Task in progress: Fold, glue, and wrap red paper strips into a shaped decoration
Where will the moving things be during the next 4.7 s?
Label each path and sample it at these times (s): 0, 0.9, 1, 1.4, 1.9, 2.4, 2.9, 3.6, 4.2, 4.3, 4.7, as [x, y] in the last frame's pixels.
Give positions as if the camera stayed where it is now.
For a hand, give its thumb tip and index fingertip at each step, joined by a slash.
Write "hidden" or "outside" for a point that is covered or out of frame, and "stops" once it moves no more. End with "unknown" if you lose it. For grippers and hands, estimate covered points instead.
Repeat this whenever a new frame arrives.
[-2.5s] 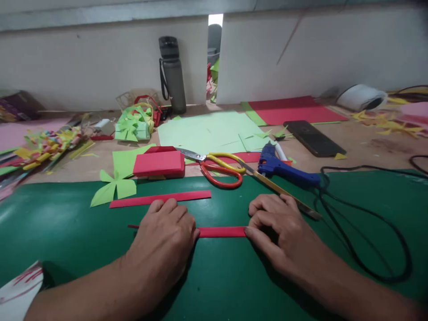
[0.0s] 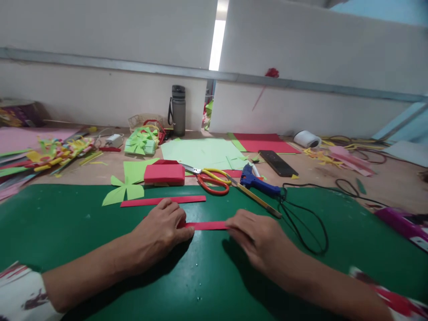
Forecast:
folded red paper strip: [202, 226] [202, 227] [202, 227] [203, 228] [195, 227] [198, 227] [204, 227] [211, 229] [197, 231] stops
left hand: [189, 231]/[191, 233] [188, 229]/[193, 233] [188, 229]/[193, 233] [187, 230]/[191, 235] [189, 227]/[194, 231] [188, 227]/[194, 231] [193, 226]/[200, 234] [207, 228]/[211, 237] [173, 233]/[173, 241] stops
right hand: [232, 228]/[228, 235] [219, 230]/[228, 235] [227, 229]/[238, 236] [241, 219]/[241, 226] [205, 219]/[206, 221] [225, 218]/[223, 222] [228, 218]/[219, 216] [211, 230]/[216, 234] [214, 229]/[220, 237] [214, 225]/[219, 236] [213, 224]/[217, 235]

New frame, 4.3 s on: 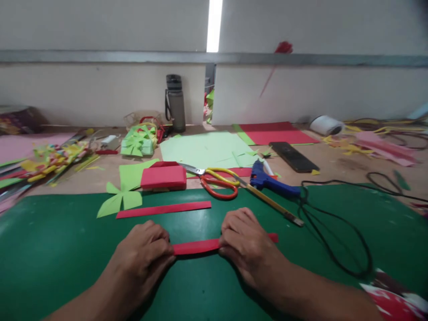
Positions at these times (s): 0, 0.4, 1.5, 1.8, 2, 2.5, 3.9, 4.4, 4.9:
folded red paper strip: [201, 246] [199, 245] [200, 244] [200, 244] [201, 244] [202, 243] [202, 245] [212, 243] [214, 235]
left hand: [171, 251]/[169, 261] [170, 249]/[170, 258] [171, 244]/[166, 259] [172, 242]/[166, 257] [172, 241]/[166, 257] [171, 239]/[167, 254] [149, 258]/[177, 250] [199, 255]/[205, 244] [190, 234]/[195, 240]
right hand: [221, 239]/[227, 253] [218, 239]/[224, 253] [222, 234]/[227, 248] [220, 229]/[228, 245] [220, 230]/[227, 244] [221, 229]/[226, 245] [225, 235]/[228, 241] [222, 232]/[225, 240] [230, 238]/[230, 234]

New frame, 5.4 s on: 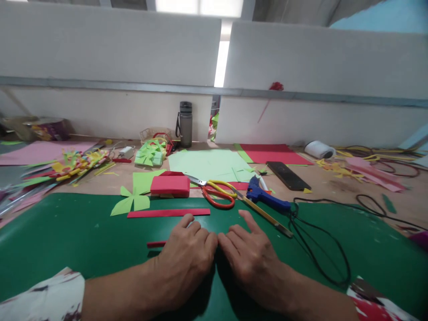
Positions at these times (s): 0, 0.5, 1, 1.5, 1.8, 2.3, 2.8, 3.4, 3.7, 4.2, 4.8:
folded red paper strip: [158, 243] [212, 238] [207, 229] [224, 212] [213, 220] [209, 223] [210, 216] [213, 221] [200, 215] [209, 259] [222, 219]
left hand: [208, 240]/[208, 251] [191, 231]/[199, 240] [176, 223]/[181, 232] [163, 202]/[167, 207] [221, 224]/[224, 233] [200, 198]/[208, 204] [187, 178]/[195, 183] [208, 192]/[216, 196] [190, 191]/[198, 198] [226, 246]/[226, 270] [202, 238]/[199, 264]
right hand: [229, 242]/[223, 251] [237, 241]/[231, 252] [242, 234]/[233, 243] [238, 221]/[243, 245] [215, 227]/[220, 254] [213, 234]/[221, 257] [217, 231]/[226, 252] [214, 230]/[219, 248] [215, 238]/[220, 254] [216, 244]/[217, 257] [243, 194]/[246, 212]

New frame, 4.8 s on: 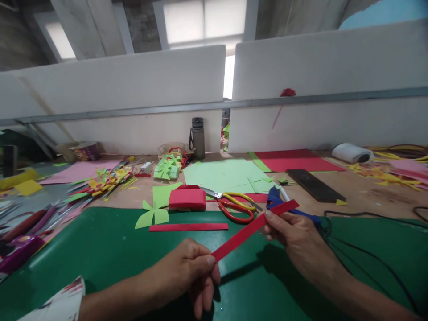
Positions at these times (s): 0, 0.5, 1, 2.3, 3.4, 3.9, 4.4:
folded red paper strip: [241, 236] [268, 227] [267, 227] [251, 245] [273, 217] [268, 224] [275, 222]
red paper box: [187, 198] [187, 198] [187, 198] hidden [199, 204] [189, 204] [194, 207]
left hand: [222, 256]/[220, 285] [234, 264]/[234, 291] [236, 252]/[235, 274] [210, 199]/[212, 198] [199, 199]/[200, 203] [202, 196]/[202, 190] [197, 202]/[198, 204]
right hand: [261, 209]/[266, 228] [239, 235]/[253, 266] [240, 241]/[253, 267] [249, 248]/[262, 269] [259, 221]/[246, 224] [256, 225]/[245, 230] [256, 224]/[251, 237]

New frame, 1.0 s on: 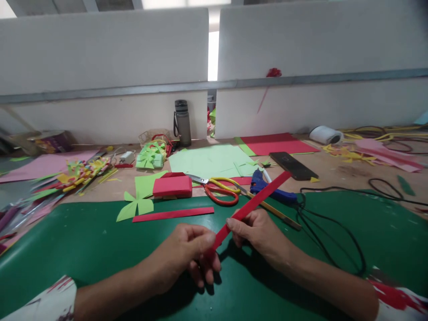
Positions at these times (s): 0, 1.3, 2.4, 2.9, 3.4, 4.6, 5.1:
folded red paper strip: [249, 207] [234, 225] [254, 197] [250, 204] [257, 202] [213, 211] [213, 211]
red paper box: [173, 185] hidden [184, 191] [174, 192] [179, 194] [204, 196] [199, 193]
blue hot glue gun: [271, 191] hidden hidden hidden hidden [261, 186] [265, 172]
left hand: [219, 233]/[219, 253] [193, 185]/[196, 183] [183, 186]/[185, 189] [188, 183]/[188, 177] [182, 189]/[183, 191] [204, 192]/[199, 187] [203, 189]/[204, 187]
right hand: [224, 222]/[236, 244] [233, 228]/[244, 245] [242, 202]/[230, 206] [239, 206]/[229, 212] [240, 205]/[235, 218] [272, 194]/[259, 175] [273, 180]/[264, 162]

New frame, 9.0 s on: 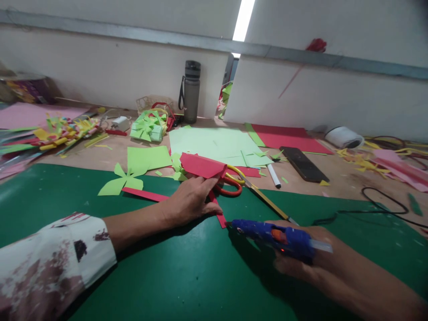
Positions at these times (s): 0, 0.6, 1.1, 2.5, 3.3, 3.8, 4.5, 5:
folded red paper strip: [213, 199] [214, 199] [214, 199] [214, 200] [211, 197] [211, 195] [243, 155] hidden
red paper box: [203, 167] [202, 167] [203, 167] [202, 168] [192, 162] [191, 160] [210, 163] [223, 191]
blue hot glue gun: [274, 237] [272, 236] [275, 241] [272, 201] [288, 209] stops
left hand: [222, 211]/[219, 184] [222, 210]/[218, 183] [221, 209]/[219, 183] [219, 203]/[220, 185] [200, 181]/[210, 162] [199, 180]/[212, 160] [215, 181]/[220, 163] [226, 198]/[235, 181]
right hand: [275, 254]/[268, 251] [275, 258]/[264, 246] [275, 258]/[261, 243] [297, 225]/[267, 187] [212, 202]/[214, 197] [208, 194]/[211, 191] [239, 179]/[240, 166] [286, 166]/[289, 167]

